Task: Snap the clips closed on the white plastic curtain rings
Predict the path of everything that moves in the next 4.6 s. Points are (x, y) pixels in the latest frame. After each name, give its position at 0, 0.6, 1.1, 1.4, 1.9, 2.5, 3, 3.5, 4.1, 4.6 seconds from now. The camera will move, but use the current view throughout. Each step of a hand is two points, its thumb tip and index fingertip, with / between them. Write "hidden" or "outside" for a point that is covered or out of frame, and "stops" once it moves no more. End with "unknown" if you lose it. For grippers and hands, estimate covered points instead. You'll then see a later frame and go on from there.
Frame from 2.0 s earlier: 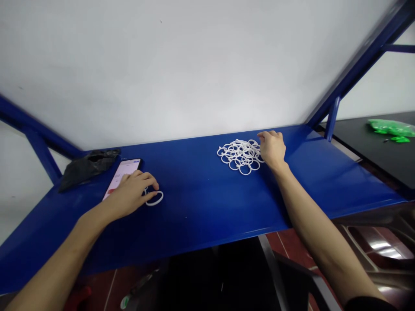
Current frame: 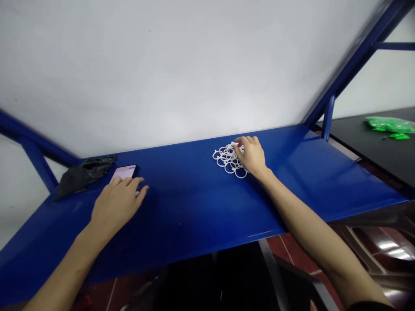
white plastic curtain ring: hidden (204, 171) (201, 178) (201, 180) (211, 168) hidden hidden hidden hidden hidden
left hand: (149, 188)/(147, 185) (201, 171)/(205, 166) (198, 171)/(201, 168) (198, 174)/(201, 170) (201, 170)/(203, 161) (202, 179)/(200, 167) stops
right hand: (235, 145)/(234, 144) (211, 170)/(209, 163) (206, 175)/(206, 181) (205, 177)/(205, 183) (215, 162)/(212, 166) (230, 150)/(236, 141) (223, 162)/(228, 146) (220, 165)/(224, 148) (222, 161)/(227, 145) (215, 167)/(215, 164)

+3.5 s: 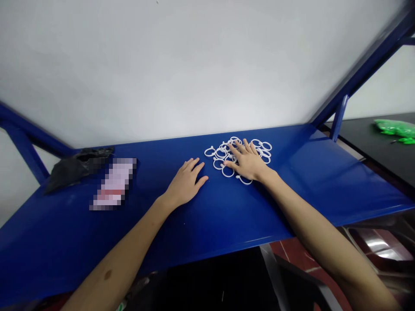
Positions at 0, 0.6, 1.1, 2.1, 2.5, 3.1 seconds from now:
white plastic curtain ring: (219, 164) (218, 165) (218, 165) (214, 170) (207, 177) (204, 179)
white plastic curtain ring: (228, 171) (227, 171) (227, 171) hidden hidden (218, 175)
left hand: (206, 176)/(204, 164) (207, 176)/(205, 164) (207, 176)/(205, 163) (207, 176)/(204, 163) (200, 171)/(206, 168) (204, 185)/(204, 178)
right hand: (225, 163)/(229, 144) (228, 158)/(233, 141) (221, 164)/(219, 160) (216, 172)/(216, 174) (211, 184)/(207, 182) (220, 184)/(219, 178)

